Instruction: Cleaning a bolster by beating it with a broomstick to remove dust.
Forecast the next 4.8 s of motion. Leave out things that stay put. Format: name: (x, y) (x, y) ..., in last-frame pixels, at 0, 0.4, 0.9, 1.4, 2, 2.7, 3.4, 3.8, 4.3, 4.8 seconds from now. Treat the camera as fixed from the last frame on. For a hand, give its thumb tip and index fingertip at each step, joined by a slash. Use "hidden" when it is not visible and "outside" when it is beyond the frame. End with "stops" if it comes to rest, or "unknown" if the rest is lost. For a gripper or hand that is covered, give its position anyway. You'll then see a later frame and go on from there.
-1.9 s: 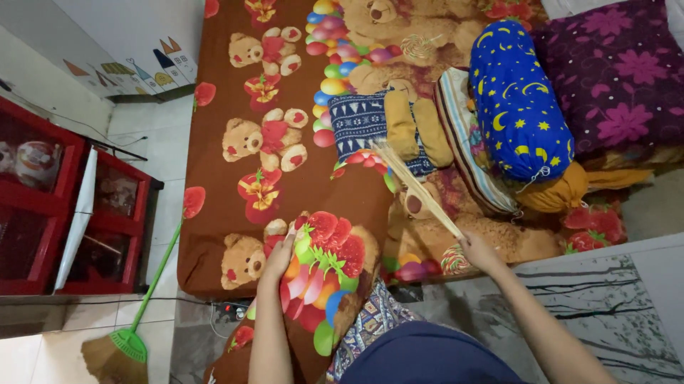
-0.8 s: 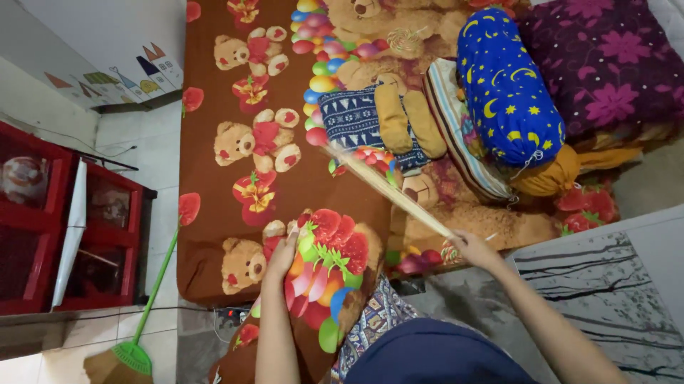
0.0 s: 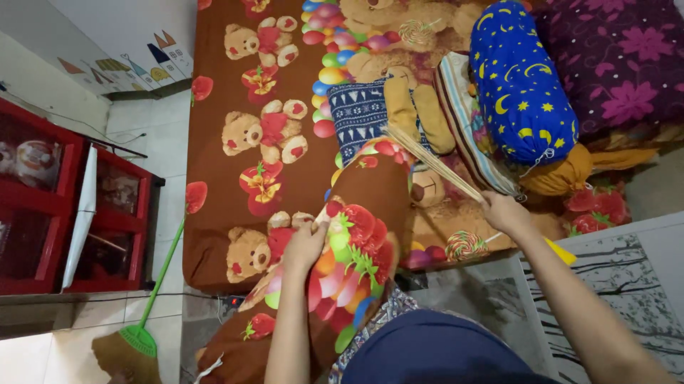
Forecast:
brown teddy-bear print bolster: (337, 267) (309, 257) (333, 266) (326, 269) (337, 274) (336, 262) (329, 258) (322, 255) (329, 250) (328, 253)
stick broom with yellow handle: (470, 192) (427, 156) (340, 177) (355, 194) (284, 239) (406, 204) (307, 152) (338, 98) (412, 96) (340, 137)
left hand: (325, 223)/(316, 231) (337, 199)/(329, 208) (372, 276)/(360, 271) (345, 208)/(340, 213) (329, 223)/(314, 233) (310, 223)/(306, 233) (307, 220)/(302, 226) (305, 223)/(302, 228) (296, 224)/(296, 234) (296, 224)/(297, 234)
right hand: (479, 202)/(481, 195) (462, 197)/(460, 187) (388, 210)/(386, 206) (394, 221)/(395, 221) (350, 228)/(342, 221) (439, 216)/(437, 208) (329, 160)/(329, 157) (353, 110)/(354, 109) (416, 104)/(427, 106) (352, 145)/(353, 144)

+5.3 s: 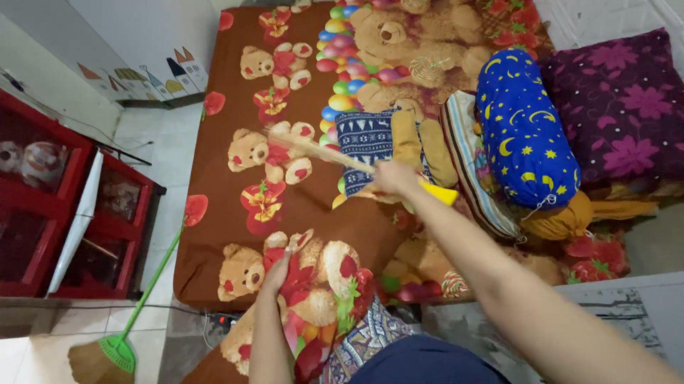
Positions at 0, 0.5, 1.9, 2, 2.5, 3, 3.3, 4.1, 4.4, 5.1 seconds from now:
stick broom with yellow handle: (361, 166) (359, 230) (385, 249) (405, 236) (377, 254) (396, 232) (426, 239) (460, 243) (392, 246) (419, 241)
left hand: (290, 247)/(295, 255) (289, 245)/(295, 251) (299, 246)/(293, 254) (300, 244)/(293, 253) (301, 242)/(296, 244) stops
right hand: (374, 178)/(376, 172) (401, 253)/(400, 242) (418, 270)/(419, 259) (434, 262)/(434, 259) (411, 274)/(412, 266) (430, 257)/(433, 252) (448, 262)/(446, 256) (469, 255)/(473, 252) (423, 268)/(424, 266) (441, 260)/(443, 251)

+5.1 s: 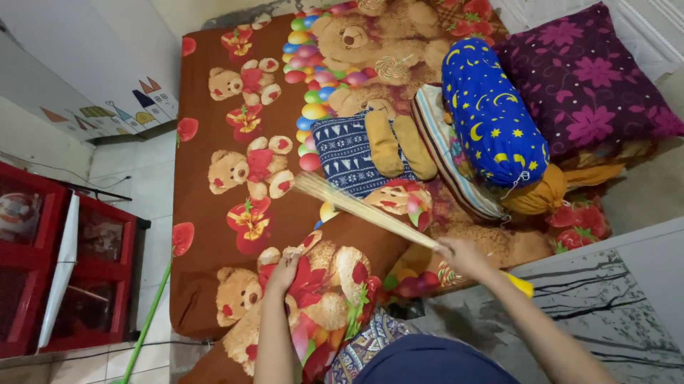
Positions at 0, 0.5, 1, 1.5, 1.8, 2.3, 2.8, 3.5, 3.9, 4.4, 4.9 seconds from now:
stick broom with yellow handle: (411, 234) (387, 241) (394, 237) (439, 231) (399, 236) (393, 240) (424, 228) (400, 234) (450, 235) (412, 234) (388, 248)
right hand: (434, 248)/(435, 239) (422, 259)/(421, 254) (428, 253)/(426, 245) (453, 246)/(453, 242) (428, 255)/(426, 250) (422, 254)/(423, 246) (443, 244)/(443, 237) (428, 253)/(428, 248) (456, 244)/(456, 240) (433, 249)/(433, 246) (419, 261)/(418, 258)

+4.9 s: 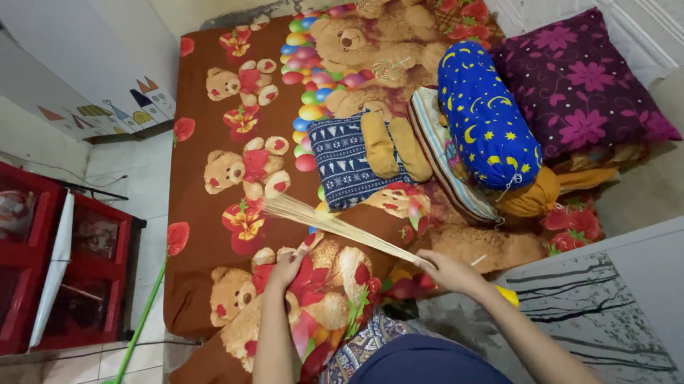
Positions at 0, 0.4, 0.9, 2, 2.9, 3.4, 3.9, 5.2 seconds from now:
brown teddy-bear print bolster: (323, 277) (324, 280) (325, 278) (324, 275) (323, 275) (323, 277) (323, 274) (314, 297)
stick broom with yellow handle: (387, 247) (441, 234) (446, 236) (408, 239) (443, 226) (448, 232) (405, 235) (418, 231)
left hand: (305, 247)/(297, 255) (307, 251)/(301, 260) (303, 247)/(299, 255) (303, 245)/(298, 251) (302, 244)/(296, 249) (301, 247)/(294, 247) (302, 245)/(298, 250) (308, 270)/(299, 281)
right hand: (418, 260)/(417, 257) (452, 244)/(454, 243) (456, 250)/(454, 249) (435, 257)/(433, 258) (452, 236)/(452, 229) (455, 242)/(453, 242) (432, 251)/(430, 249) (445, 251)/(445, 250)

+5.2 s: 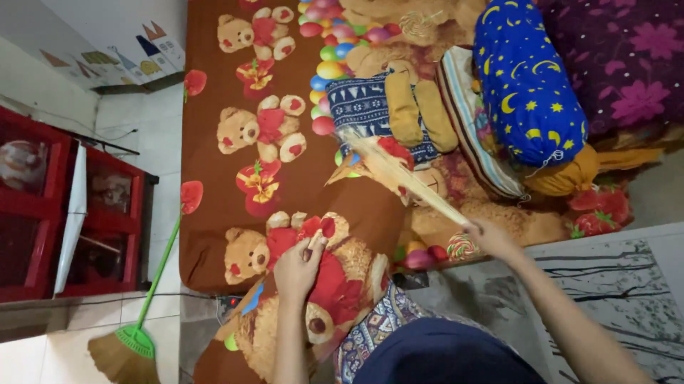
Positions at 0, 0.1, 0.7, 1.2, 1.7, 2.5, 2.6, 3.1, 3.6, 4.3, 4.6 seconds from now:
stick broom with yellow handle: (438, 203) (459, 201) (451, 201) (422, 208) (385, 222) (443, 213) (448, 213) (432, 212) (399, 210) (441, 192) (412, 191)
left hand: (323, 239)/(314, 250) (322, 237)/(311, 250) (336, 240)/(323, 245) (324, 233)/(309, 247) (317, 232)/(305, 235) (316, 229)/(307, 240) (317, 230)/(307, 242) (319, 231)/(309, 242) (326, 234)/(316, 244) (344, 249)/(332, 257) (340, 247)/(331, 252)
right hand: (466, 226)/(465, 224) (475, 217)/(477, 216) (468, 222)/(469, 222) (451, 238)/(452, 237) (430, 260)/(429, 250) (460, 241)/(457, 241) (469, 240)/(472, 239) (459, 240)/(454, 238) (434, 231)/(432, 227) (456, 201)/(458, 200) (434, 205)/(434, 198)

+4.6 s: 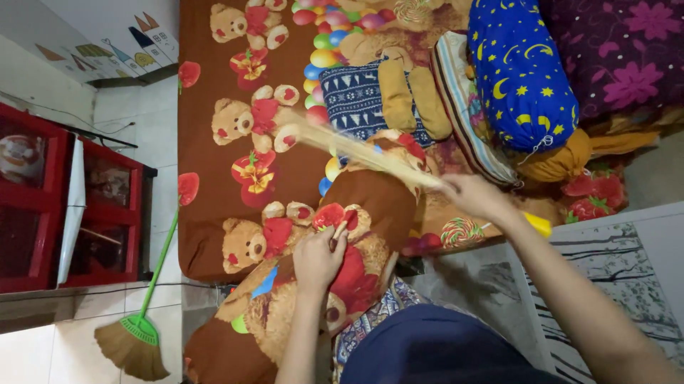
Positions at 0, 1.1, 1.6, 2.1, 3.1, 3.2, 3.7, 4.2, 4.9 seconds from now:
brown teddy-bear print bolster: (337, 256) (321, 248) (319, 249) (322, 250) (324, 246) (320, 246) (326, 238) (334, 238) (334, 241)
stick broom with yellow handle: (417, 177) (445, 186) (433, 195) (398, 196) (322, 182) (311, 181) (346, 210) (418, 180) (397, 205)
left hand: (345, 233)/(336, 238) (302, 225)/(295, 232) (301, 226)/(294, 231) (313, 232)/(302, 237) (355, 286)/(349, 279) (353, 284)/(337, 283) (317, 210)/(307, 212) (336, 207)/(324, 215) (336, 211)/(326, 213)
right hand: (440, 191)/(439, 184) (463, 211)/(467, 214) (460, 226)/(461, 227) (435, 233)/(433, 226) (372, 206)/(369, 195) (363, 211)/(367, 210) (390, 224)/(389, 216) (459, 216)/(457, 212) (432, 221)/(430, 213)

